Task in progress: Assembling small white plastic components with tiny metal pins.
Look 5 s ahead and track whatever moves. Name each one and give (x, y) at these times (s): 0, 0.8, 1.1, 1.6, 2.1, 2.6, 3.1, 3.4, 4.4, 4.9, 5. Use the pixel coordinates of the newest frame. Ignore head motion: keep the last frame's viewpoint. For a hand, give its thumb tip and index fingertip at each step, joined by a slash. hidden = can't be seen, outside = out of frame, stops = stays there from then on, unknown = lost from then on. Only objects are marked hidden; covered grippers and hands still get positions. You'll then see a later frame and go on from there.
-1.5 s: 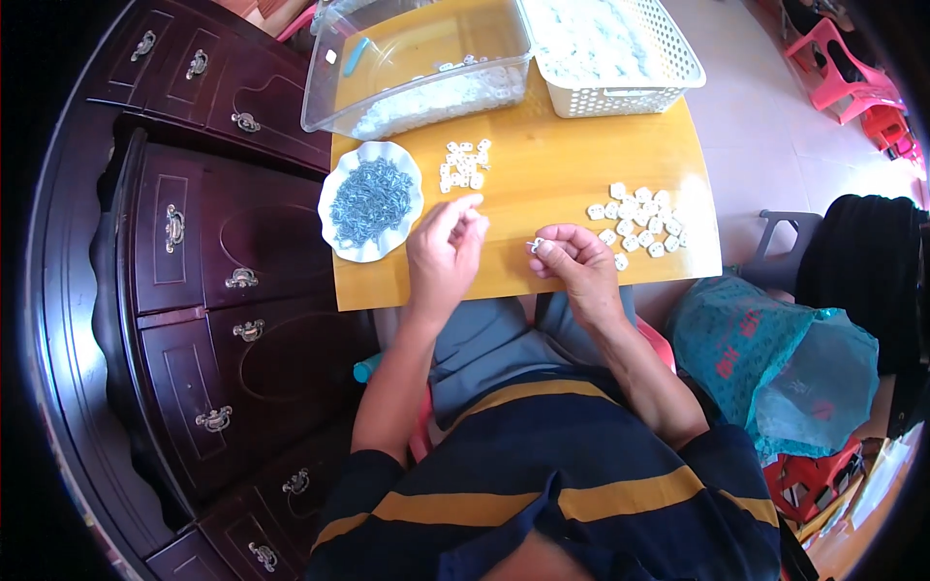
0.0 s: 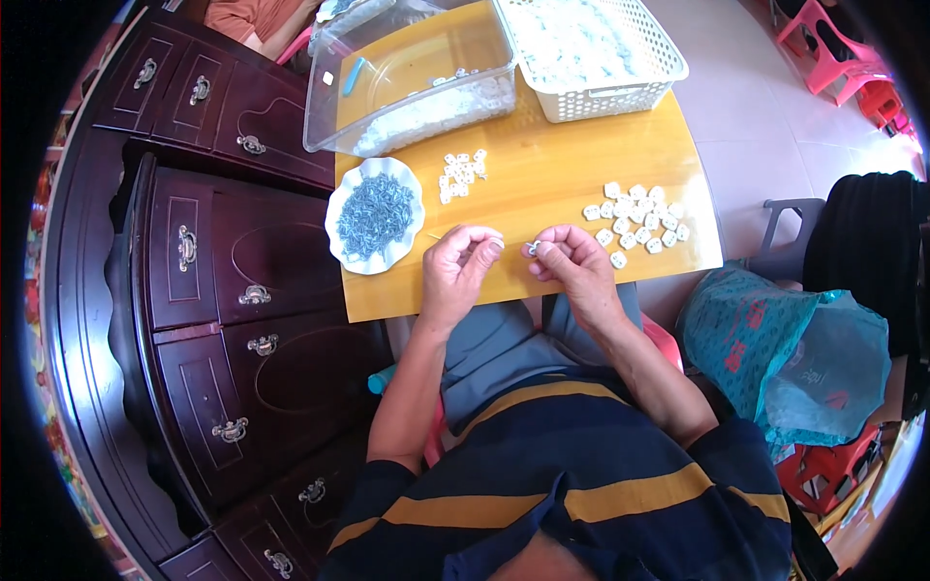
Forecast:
white plastic piece with metal pins: (533, 247) (526, 259) (527, 260) (523, 262) (522, 262) (521, 264) (522, 262) (526, 265) hidden hidden hidden
small white plastic cap: (498, 241) (505, 255) (509, 256) (514, 260) (520, 260) (520, 262) (522, 262) (526, 265) hidden hidden hidden
left hand: (497, 244)/(496, 235) (505, 266)/(505, 242) (504, 269)/(509, 243) (514, 267)/(523, 244) (529, 273)/(528, 238) (524, 272)/(524, 244) (525, 268)/(526, 244) (530, 273)/(531, 249) (618, 331)/(642, 302) (613, 338)/(630, 294) (614, 324)/(630, 278)
right hand: (542, 245)/(538, 243) (532, 254)/(528, 252) (532, 255)/(527, 254) (530, 256)/(523, 254) (531, 255)/(522, 258) (535, 252)/(521, 262) (536, 252)/(523, 266) (542, 255)/(527, 270) (634, 276)/(612, 272) (626, 277)/(602, 270) (626, 278)/(603, 268)

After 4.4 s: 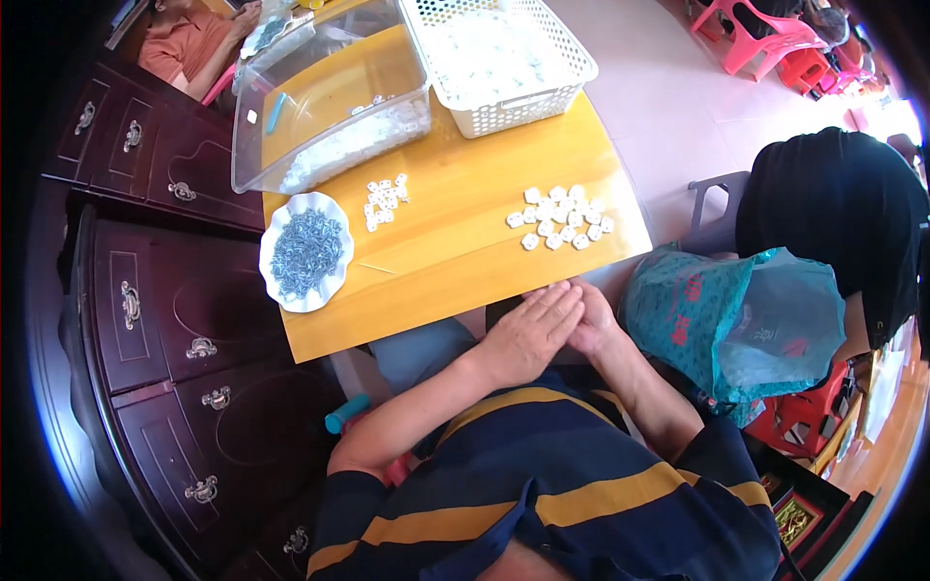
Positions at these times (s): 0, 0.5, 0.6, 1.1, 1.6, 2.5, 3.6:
handful of assembled white plastic pieces: (535, 225) (535, 225) (535, 225) (533, 218) (541, 251) (552, 296) (568, 298)
left hand: (558, 330)/(576, 298) (555, 337)/(563, 292) (553, 324)/(560, 277) (559, 295)/(559, 233) (559, 338)/(576, 302) (546, 307)/(548, 248) (571, 322)/(585, 285)

